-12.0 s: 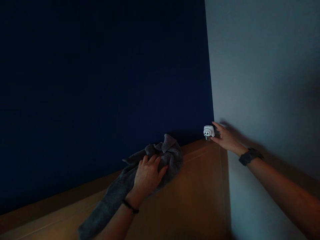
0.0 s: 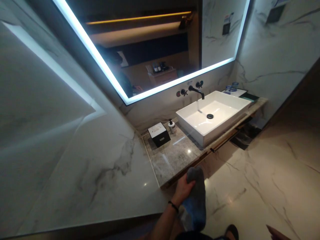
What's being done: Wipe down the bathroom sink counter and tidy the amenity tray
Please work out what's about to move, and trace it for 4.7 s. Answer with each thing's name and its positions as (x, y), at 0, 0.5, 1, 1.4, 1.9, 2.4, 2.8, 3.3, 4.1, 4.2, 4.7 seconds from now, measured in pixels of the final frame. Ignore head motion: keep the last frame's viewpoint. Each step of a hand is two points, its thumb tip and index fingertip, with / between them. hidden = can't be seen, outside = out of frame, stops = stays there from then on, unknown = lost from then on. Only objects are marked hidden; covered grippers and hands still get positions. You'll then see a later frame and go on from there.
gray cleaning cloth: (196, 197) (162, 163) (176, 155) (156, 151) (161, 143) (160, 142) (156, 159) (163, 157) (145, 136) (152, 130) (151, 145)
left hand: (194, 183)/(194, 175) (152, 158)/(143, 160) (181, 162)/(179, 154) (152, 152)/(140, 152) (167, 136)/(166, 133) (166, 136)/(165, 135) (153, 157)/(149, 153) (157, 156)/(154, 150) (148, 138)/(151, 134) (160, 130)/(162, 130) (151, 147)/(154, 143)

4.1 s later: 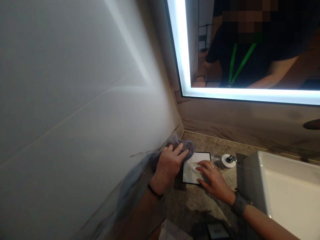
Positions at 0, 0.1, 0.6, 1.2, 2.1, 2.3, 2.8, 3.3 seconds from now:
gray cleaning cloth: (180, 149) (195, 146) (182, 156) (179, 164) (183, 114) (179, 141) (165, 101) (142, 193)
black tissue box with white top: (197, 168) (198, 171) (197, 168) (201, 151) (199, 153) (198, 152) (200, 154) (204, 157)
left hand: (180, 158)/(190, 152) (204, 161)/(207, 159) (180, 160)/(187, 155) (183, 173)/(185, 162) (184, 122)/(186, 118) (184, 146)/(184, 146) (168, 106)/(167, 104) (127, 199)/(136, 185)
right hand: (200, 179)/(196, 172) (199, 184)/(196, 174) (200, 184)/(196, 171) (198, 164)/(197, 151) (203, 149)/(200, 150) (202, 148)/(199, 149) (210, 151)/(208, 144) unknown

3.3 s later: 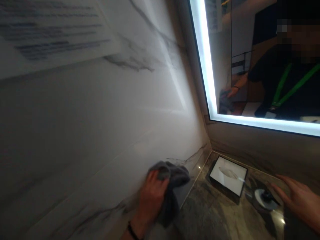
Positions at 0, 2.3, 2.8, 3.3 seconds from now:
gray cleaning cloth: (169, 187) (147, 219) outside outside
left hand: (159, 187)/(166, 179) outside/(156, 224) outside outside

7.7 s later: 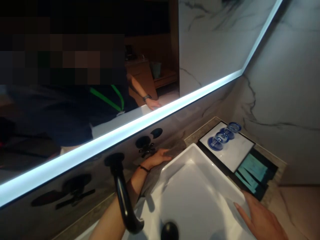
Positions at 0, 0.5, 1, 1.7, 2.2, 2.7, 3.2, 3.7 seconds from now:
gray cleaning cloth: (167, 157) hidden hidden (236, 169) (255, 204) (277, 224) (259, 210) (259, 206)
teal amenity packets: (251, 173) (251, 173) (251, 173) (251, 173) (251, 173) (247, 170) (243, 169) (240, 170)
right hand: (238, 203)/(239, 194) (229, 199)/(231, 187) (253, 188)/(242, 183) (256, 189)/(245, 176) (260, 185)/(249, 173) (253, 174)/(245, 163) (236, 179)/(238, 159) (232, 178)/(229, 163)

